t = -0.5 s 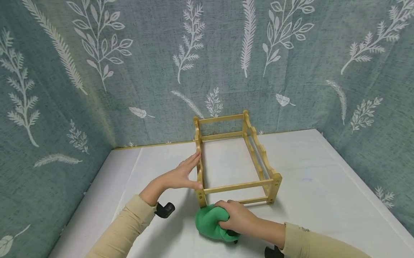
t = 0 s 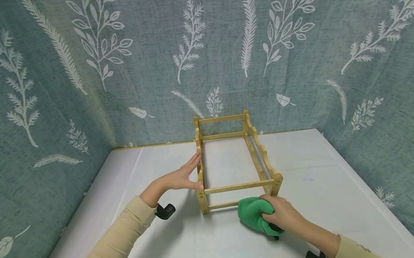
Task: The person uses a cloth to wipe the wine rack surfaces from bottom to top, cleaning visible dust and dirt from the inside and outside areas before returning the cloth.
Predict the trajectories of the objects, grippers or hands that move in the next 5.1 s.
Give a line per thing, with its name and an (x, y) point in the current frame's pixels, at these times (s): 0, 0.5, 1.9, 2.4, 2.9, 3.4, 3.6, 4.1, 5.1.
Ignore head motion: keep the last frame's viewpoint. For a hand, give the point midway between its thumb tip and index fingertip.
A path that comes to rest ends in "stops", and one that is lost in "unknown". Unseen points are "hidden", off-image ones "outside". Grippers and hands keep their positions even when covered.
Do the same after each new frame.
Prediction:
green cleaning cloth: (257, 216) (252, 218) (280, 213) (293, 185) (275, 214) (280, 194) (263, 195) (210, 204) (262, 216)
right hand: (253, 207) (245, 210) (276, 203) (289, 178) (269, 204) (273, 184) (259, 185) (212, 198) (256, 202)

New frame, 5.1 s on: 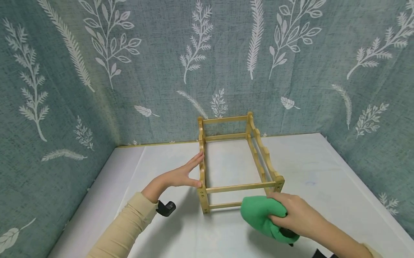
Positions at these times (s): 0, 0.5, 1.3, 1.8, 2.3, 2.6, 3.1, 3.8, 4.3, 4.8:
green cleaning cloth: (265, 217) (210, 208) (203, 215) (207, 203) (206, 219) (207, 204) (247, 195) (304, 170) (295, 139) (258, 127)
wooden wine rack: (235, 164) (235, 164) (235, 164) (235, 164) (235, 164) (235, 164) (235, 164) (236, 170) (236, 175) (236, 178)
right hand: (259, 203) (208, 205) (201, 207) (204, 196) (203, 211) (207, 195) (245, 185) (302, 157) (293, 128) (254, 121)

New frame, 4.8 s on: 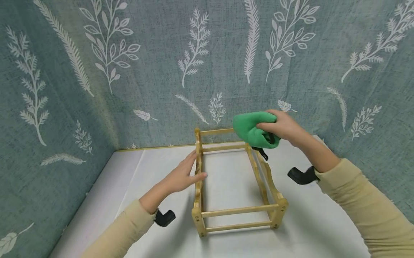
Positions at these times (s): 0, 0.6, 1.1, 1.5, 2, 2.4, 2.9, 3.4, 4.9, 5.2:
green cleaning cloth: (255, 129) (215, 153) (220, 151) (237, 147) (209, 151) (213, 150) (218, 149) (209, 138) (241, 132) (239, 126)
left hand: (199, 163) (199, 151) stops
right hand: (251, 123) (213, 146) (221, 145) (235, 143) (210, 148) unknown

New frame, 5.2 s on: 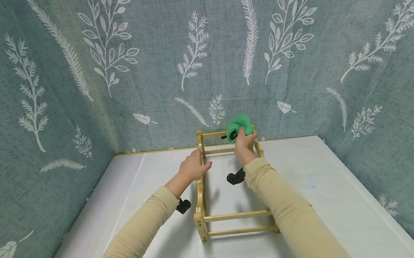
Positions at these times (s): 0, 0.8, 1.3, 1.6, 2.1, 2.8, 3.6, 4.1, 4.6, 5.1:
green cleaning cloth: (239, 128) (283, 128) (297, 155) (300, 157) (307, 155) (305, 155) (306, 159) (298, 165) (280, 176) (214, 204)
wooden wine rack: (236, 182) (236, 181) (236, 181) (235, 178) (236, 175) (237, 174) (234, 165) (237, 159) stops
left hand: (200, 155) (237, 215) (234, 211) (223, 204) (199, 184) (232, 205) (209, 194) (196, 177) (196, 165) (191, 152)
right hand: (244, 128) (280, 127) (291, 151) (294, 154) (304, 149) (302, 150) (303, 152) (297, 156) (276, 167) (209, 195)

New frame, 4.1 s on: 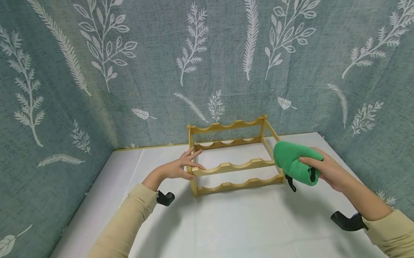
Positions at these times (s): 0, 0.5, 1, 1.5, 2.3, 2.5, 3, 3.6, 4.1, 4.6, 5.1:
green cleaning cloth: (297, 162) (279, 172) (213, 200) (201, 199) (272, 188) (275, 189) (208, 200) (230, 194) (283, 189) (295, 175) (289, 184)
left hand: (195, 173) (195, 161) (190, 148) stops
right hand: (296, 153) (276, 163) (207, 191) (196, 192) (268, 183) (272, 183) (205, 191) (228, 185) (281, 181) (290, 165) (283, 176)

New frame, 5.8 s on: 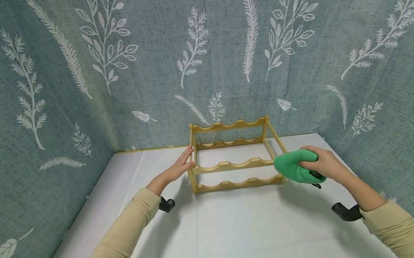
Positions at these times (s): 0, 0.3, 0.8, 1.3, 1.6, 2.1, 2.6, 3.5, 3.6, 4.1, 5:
green cleaning cloth: (298, 166) (280, 172) (204, 189) (221, 177) (258, 170) (295, 163) (259, 172) (235, 175) (256, 172) (288, 174) (197, 199)
right hand: (291, 157) (272, 163) (203, 182) (220, 168) (257, 163) (296, 155) (256, 163) (235, 167) (254, 164) (285, 166) (193, 190)

